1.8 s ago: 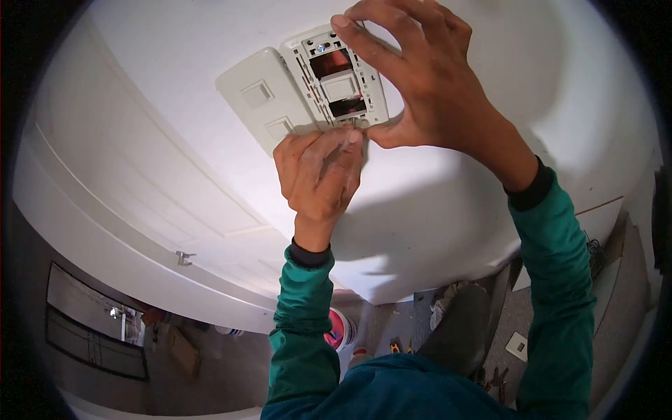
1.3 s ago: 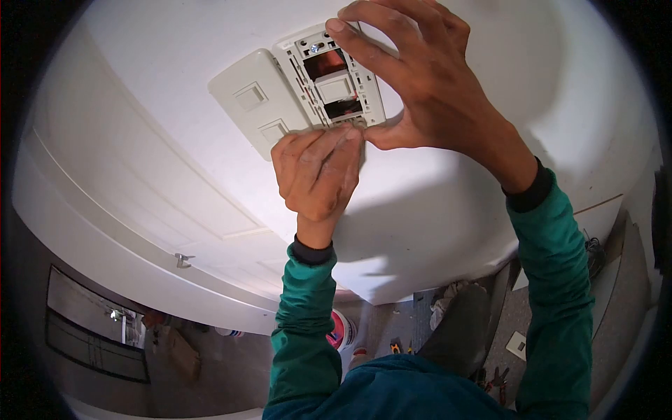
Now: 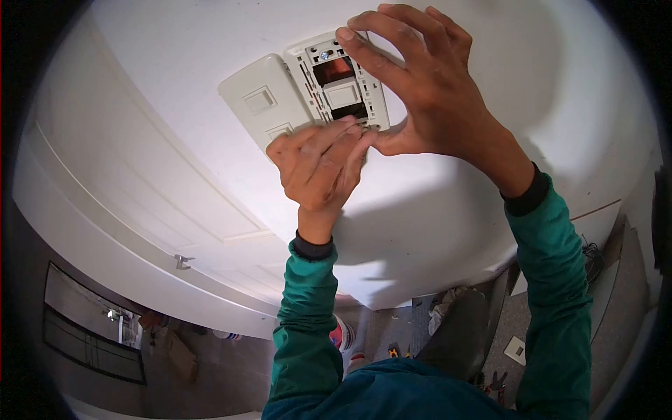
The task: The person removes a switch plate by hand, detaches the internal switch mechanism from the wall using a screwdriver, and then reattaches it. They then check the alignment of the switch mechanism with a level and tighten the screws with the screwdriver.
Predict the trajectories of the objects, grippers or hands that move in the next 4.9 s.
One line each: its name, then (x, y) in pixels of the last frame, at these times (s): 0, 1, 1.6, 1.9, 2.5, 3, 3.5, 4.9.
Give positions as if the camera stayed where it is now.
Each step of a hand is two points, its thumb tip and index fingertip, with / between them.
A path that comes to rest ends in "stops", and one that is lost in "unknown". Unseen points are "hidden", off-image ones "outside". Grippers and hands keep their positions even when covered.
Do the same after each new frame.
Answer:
black and orange screwdriver: hidden hidden hidden hidden hidden hidden outside (349, 275)
white switch mechanism: (341, 90) (343, 92) (346, 91) (355, 88) (357, 88) (354, 86) (364, 99) (358, 93)
left hand: (368, 139)/(360, 135) (354, 136)/(310, 52) (356, 135)/(321, 54) (352, 129)/(324, 54) (352, 122)/(332, 57) (358, 105)/(340, 53) (372, 114)/(341, 46) (362, 133)/(334, 57)

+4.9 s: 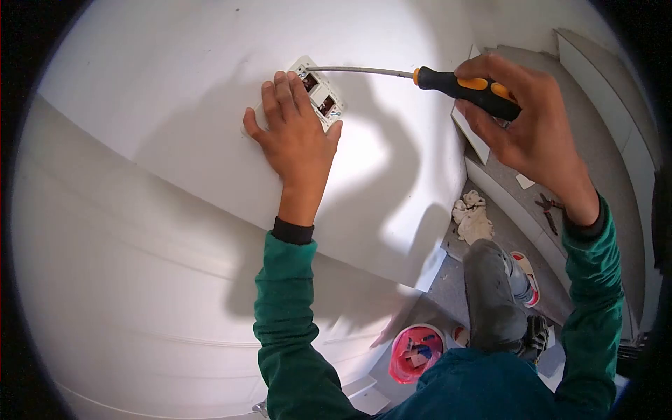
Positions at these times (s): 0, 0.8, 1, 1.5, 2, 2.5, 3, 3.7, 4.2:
black and orange screwdriver: (430, 79) (425, 78) (420, 54) (407, 42) (406, 43) (404, 44) (404, 50) (403, 35) (398, 37)
right hand: (469, 107)/(464, 80) (469, 106)/(464, 77) (478, 76)/(468, 44) (466, 76)/(451, 42) (481, 95)/(469, 58) (457, 69)/(466, 51) (467, 66)/(464, 39) (461, 55)/(455, 29) (449, 48)/(445, 26)

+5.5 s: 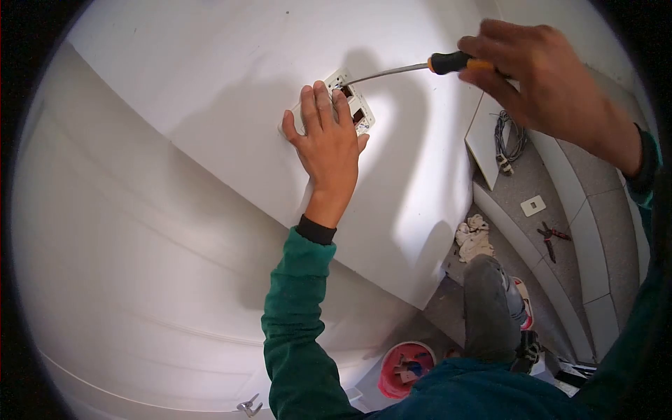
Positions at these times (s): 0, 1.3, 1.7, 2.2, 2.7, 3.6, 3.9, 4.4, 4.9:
black and orange screwdriver: (439, 64) (430, 59) (439, 71) (346, 85) (453, 50) (436, 68) (425, 72) (431, 75) (432, 74)
left hand: (362, 138)/(339, 96) (358, 135)/(339, 99) (358, 133)/(339, 99) (341, 123)/(321, 106) (350, 107)/(334, 87) (345, 139)/(330, 94) (345, 134)/(333, 87) unknown
right hand: (484, 78)/(474, 51) (471, 85)/(472, 62) (483, 84)/(470, 59) (474, 66)/(466, 38) (492, 74)/(471, 42) (456, 89)/(461, 68) (440, 99)/(445, 65) (451, 85)/(455, 71) (449, 84)/(450, 63)

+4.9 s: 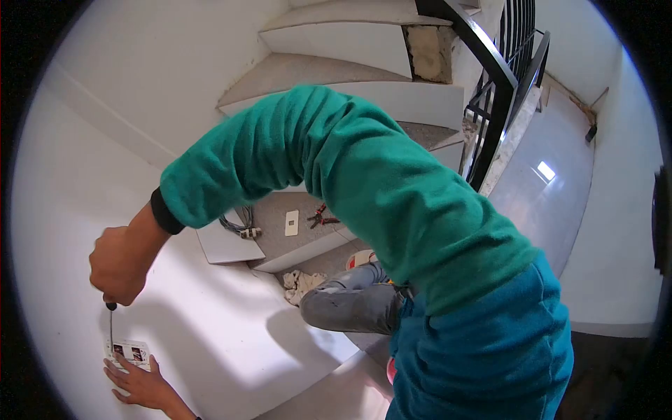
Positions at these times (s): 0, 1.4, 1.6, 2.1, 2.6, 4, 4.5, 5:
left hand: (150, 367)/(114, 356) (150, 362)/(121, 354) (150, 361)/(122, 351) (150, 361)/(121, 342) (148, 361)/(121, 344) (150, 361)/(121, 342) (153, 362)/(126, 357) (150, 361)/(127, 358)
right hand: (119, 299)/(111, 284) (117, 286)/(101, 279) (120, 287)/(104, 274) (127, 286)/(114, 274) (117, 302)/(108, 287) (125, 288)/(111, 278) stops

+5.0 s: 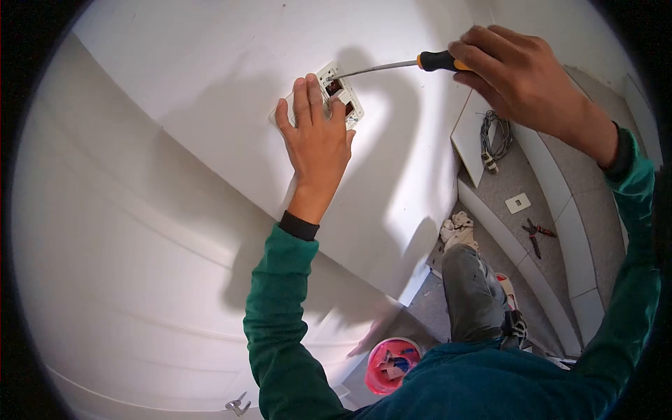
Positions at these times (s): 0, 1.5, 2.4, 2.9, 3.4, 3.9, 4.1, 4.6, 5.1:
black and orange screwdriver: (426, 61) (425, 60) (422, 63) (421, 64) (422, 62) (421, 66) (415, 63) (428, 57) (439, 276)
white switch mechanism: (341, 98) (341, 98) (342, 98) (342, 98) (342, 98) (342, 99) (342, 98) (343, 98) (367, 140)
left hand: (349, 132)/(336, 105) (346, 132)/(324, 87) (345, 132)/(325, 89) (345, 132)/(325, 89) (344, 133)/(325, 88) (342, 131)/(324, 90) (343, 131)/(324, 89) (345, 134)/(325, 89) (401, 313)/(393, 305)
right hand: (468, 83)/(454, 51) (461, 77)/(462, 59) (470, 89)/(464, 61) (464, 76)/(455, 48) (459, 75)/(448, 48) (459, 73)/(455, 51) (448, 78)/(444, 56) (466, 72)/(458, 48) (450, 290)/(444, 276)

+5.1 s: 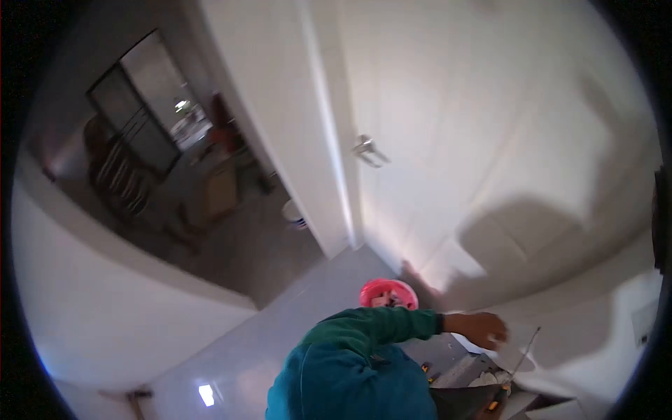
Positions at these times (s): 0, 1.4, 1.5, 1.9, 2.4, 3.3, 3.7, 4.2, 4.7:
black and orange screwdriver: (506, 386) (435, 370) (435, 371) (436, 372) (439, 367) (436, 336) (439, 347) (432, 345) (438, 354)
left hand: (491, 350)/(499, 340) (341, 343)/(338, 340) (341, 347)/(340, 344) (356, 338)/(355, 335) (348, 338)/(346, 336) (333, 393)/(333, 394) (333, 385)/(332, 386) (338, 302)/(324, 290) (334, 213)/(340, 204)
right hand: (490, 396)/(503, 390) (432, 377)/(440, 371) (431, 378)/(439, 371) (431, 378)/(440, 372) (437, 373)/(444, 367) (436, 343)/(440, 336) (441, 353)/(444, 346) (432, 350)/(439, 345) (437, 361)/(443, 355)

